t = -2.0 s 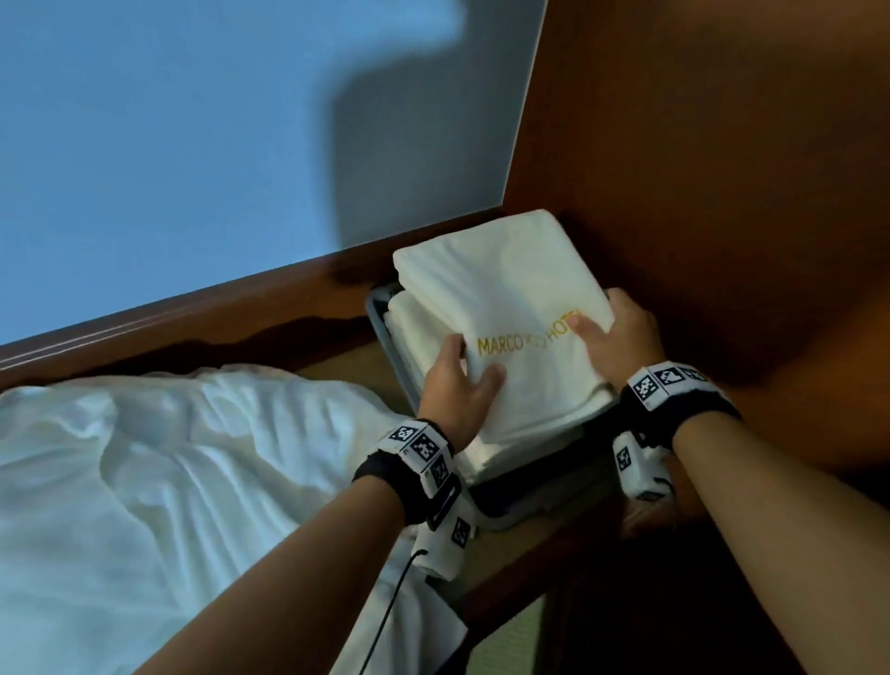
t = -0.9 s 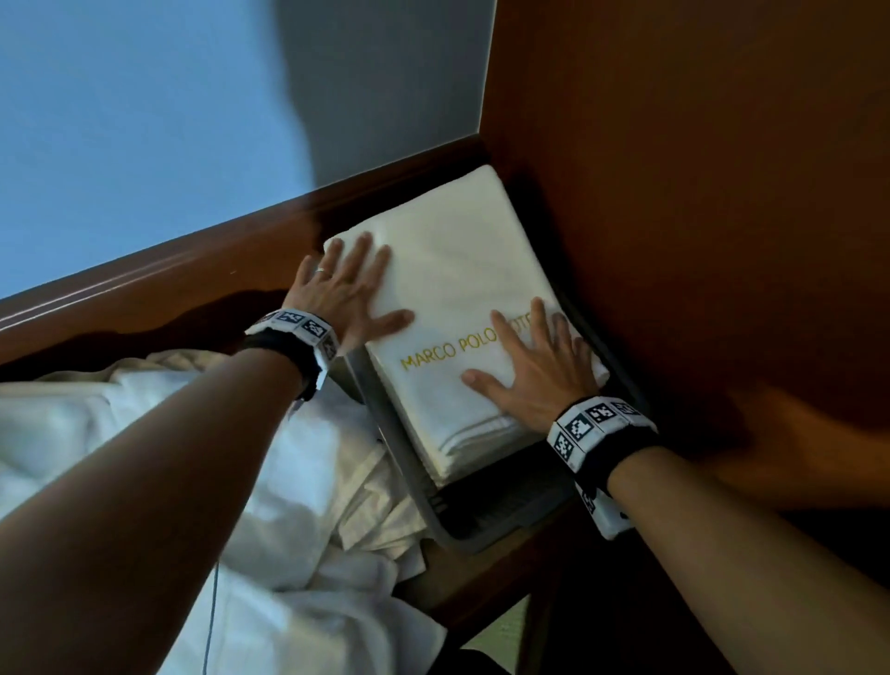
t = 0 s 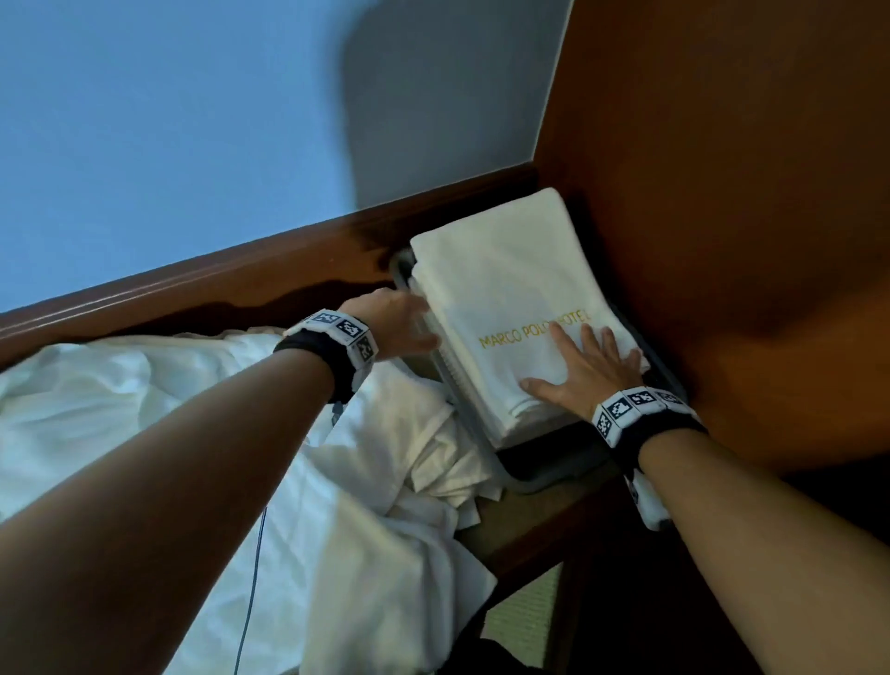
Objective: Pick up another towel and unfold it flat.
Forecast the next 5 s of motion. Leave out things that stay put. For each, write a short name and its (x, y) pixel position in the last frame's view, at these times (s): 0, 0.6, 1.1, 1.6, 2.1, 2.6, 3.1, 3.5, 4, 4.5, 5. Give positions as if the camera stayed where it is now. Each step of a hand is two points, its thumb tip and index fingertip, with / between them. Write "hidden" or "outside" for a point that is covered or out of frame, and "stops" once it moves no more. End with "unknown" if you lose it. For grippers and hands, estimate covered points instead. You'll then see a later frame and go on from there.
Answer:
left hand: (439, 338)/(429, 313) outside outside outside unknown
right hand: (520, 382)/(554, 324) (159, 519)/(181, 506) outside outside unknown

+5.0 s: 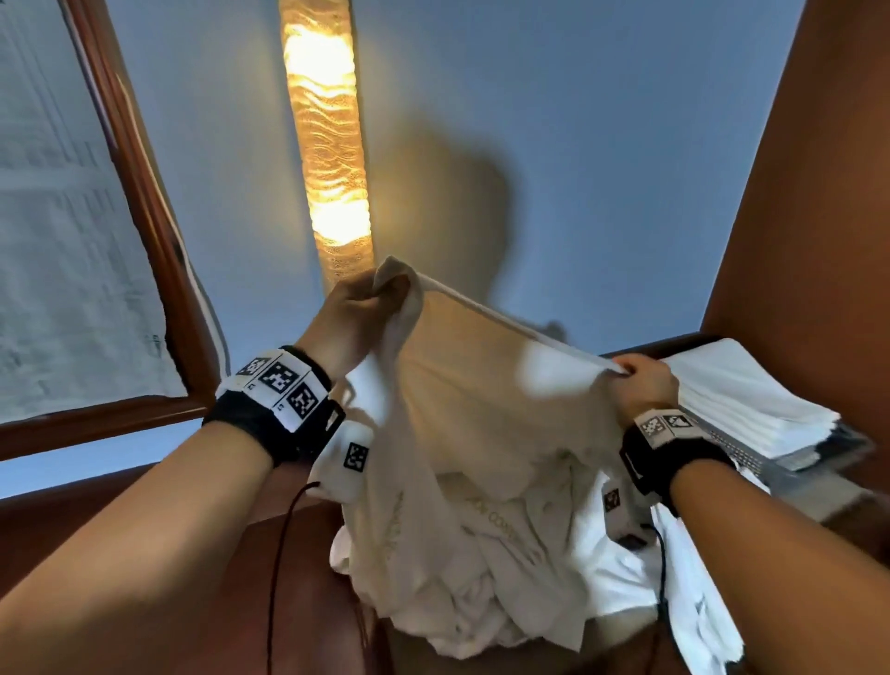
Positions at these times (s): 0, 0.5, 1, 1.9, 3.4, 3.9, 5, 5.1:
white hotel towel with gold lettering: (473, 411) (363, 610) outside (426, 648) hidden hidden hidden hidden
left hand: (403, 281)/(415, 300) (375, 380)/(391, 413) (271, 387)/(268, 435) (312, 342)/(346, 394) unknown
right hand: (612, 372)/(608, 370) (409, 377)/(445, 404) (545, 566)/(534, 564) (576, 542)/(576, 550) unknown

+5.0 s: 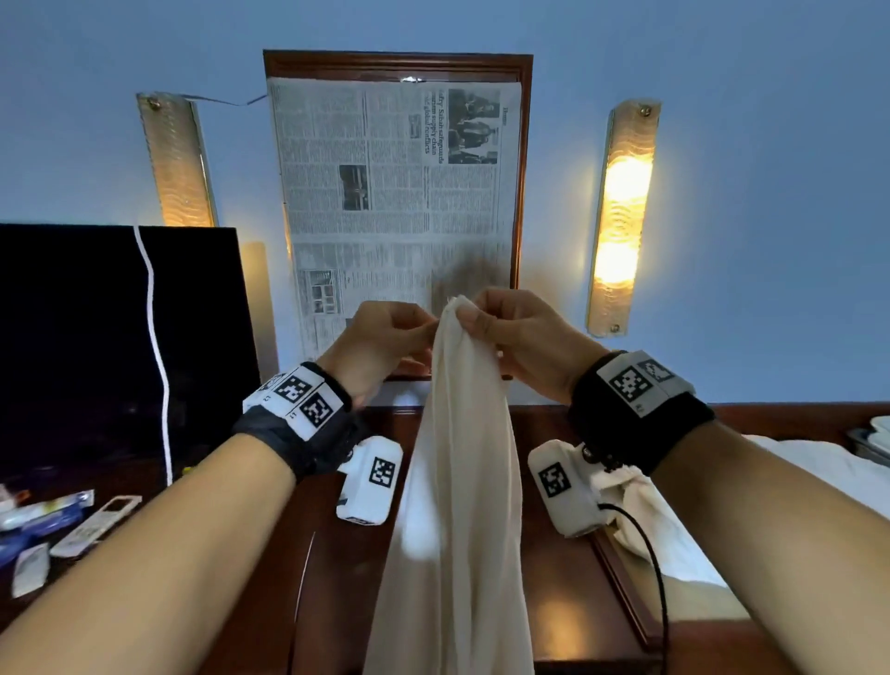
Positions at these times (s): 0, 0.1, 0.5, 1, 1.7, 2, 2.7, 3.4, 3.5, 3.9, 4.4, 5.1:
white hotel towel with gold lettering: (459, 508) (467, 523) (519, 536) (500, 552) (492, 569) (460, 575) (421, 608) (473, 533) (493, 528) (575, 506) (625, 508) (632, 504)
left hand: (456, 319)/(448, 339) (454, 343)/(464, 360) (487, 342)/(490, 362) (402, 359)/(407, 379) (494, 423)/(484, 445) (455, 403)/(439, 428) (397, 394)/(381, 420) (460, 391)/(468, 391) (462, 402)/(466, 404) (524, 481)/(509, 499) (597, 463)/(589, 472) (599, 459)/(582, 465)
right hand: (456, 309)/(466, 332) (460, 327)/(478, 341) (510, 331)/(515, 357) (618, 550)/(618, 562) (500, 464)/(511, 481) (468, 490)/(476, 506) outside (488, 371)/(479, 371) (497, 349)/(486, 349) (588, 308)/(579, 305) (627, 307)/(618, 304) (630, 303)/(619, 300)

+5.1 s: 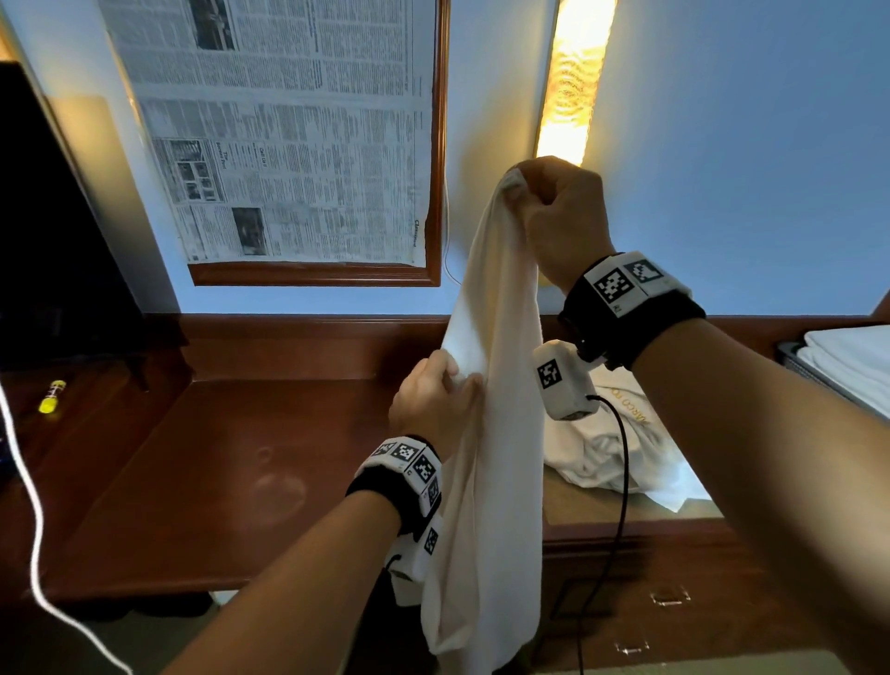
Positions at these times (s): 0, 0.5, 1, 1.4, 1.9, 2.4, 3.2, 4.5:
white hotel towel with gold lettering: (494, 431) (494, 429) (494, 425) (488, 431) (437, 476) (304, 480) (325, 516) (271, 557)
left hand: (474, 378)/(452, 385) (477, 384)/(482, 376) (471, 382)/(465, 381) (432, 383)/(438, 385) (391, 340)/(397, 351) (268, 403)/(276, 420) (172, 550)/(186, 541) (113, 479)/(105, 468)
right hand: (514, 177)/(504, 174) (506, 176)/(496, 171) (518, 177)/(508, 172) (535, 187)/(521, 189) (467, 296)/(464, 291) (350, 312)/(347, 311) (430, 349)/(422, 358) (432, 447)/(437, 446)

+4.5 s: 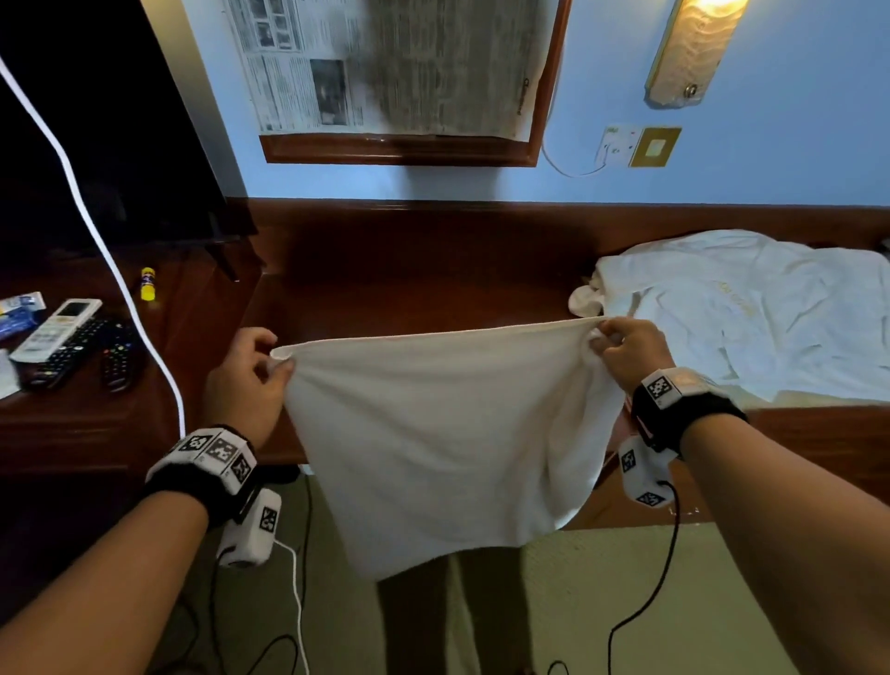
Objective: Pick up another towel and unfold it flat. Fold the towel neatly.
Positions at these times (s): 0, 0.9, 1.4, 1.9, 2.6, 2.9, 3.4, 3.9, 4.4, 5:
white hotel towel with gold lettering: (452, 434) (437, 446) (427, 393) (435, 327) (433, 351) (428, 349) (427, 343) (424, 334) (415, 349) (425, 327)
left hand: (289, 361)/(279, 351) (141, 359)/(174, 375) unknown
right hand: (594, 335)/(594, 335) (692, 362)/(685, 363) (652, 305)/(656, 298) (555, 251)/(564, 254) (504, 345)/(515, 329) (498, 354)/(509, 337) (501, 377)/(513, 355) (502, 383)/(515, 363) (578, 408)/(590, 410) (473, 364)/(477, 367)

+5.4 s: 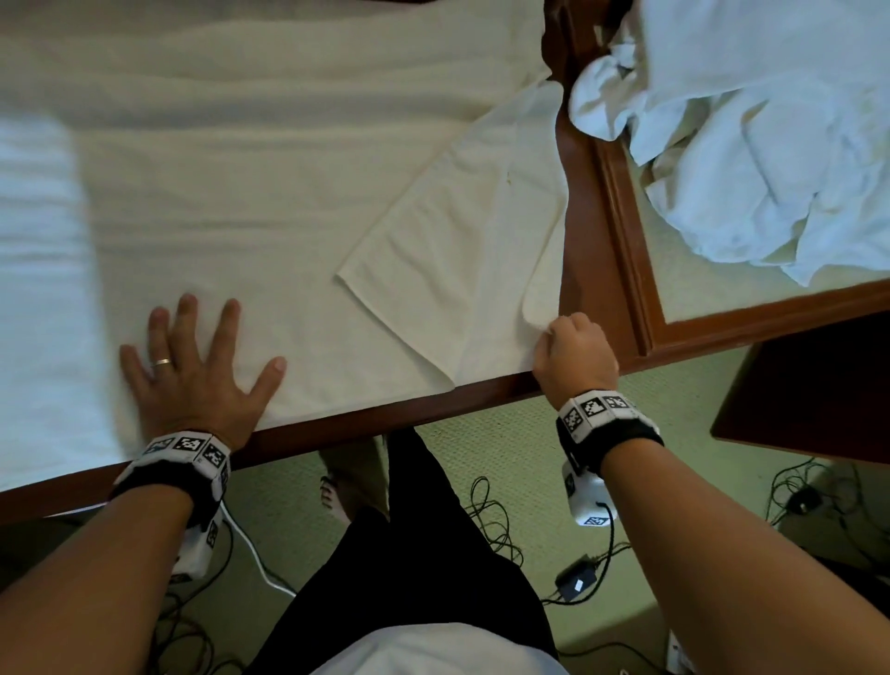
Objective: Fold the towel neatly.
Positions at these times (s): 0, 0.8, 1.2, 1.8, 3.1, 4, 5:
white hotel towel with gold lettering: (285, 209) (267, 225) (250, 229) (282, 221) (320, 265) (318, 192) (308, 237)
left hand: (275, 363)/(227, 311) (249, 391)/(202, 337) (244, 393)/(199, 341) (247, 388)/(197, 336) outside/(21, 445) (175, 288)/(126, 237) (285, 348)/(242, 305)
right hand: (547, 340)/(554, 345) (362, 323)/(377, 299) (427, 255)/(430, 269) (567, 393)/(575, 381) (590, 299)/(579, 303) (473, 235)/(483, 192) (482, 242)/(500, 201)

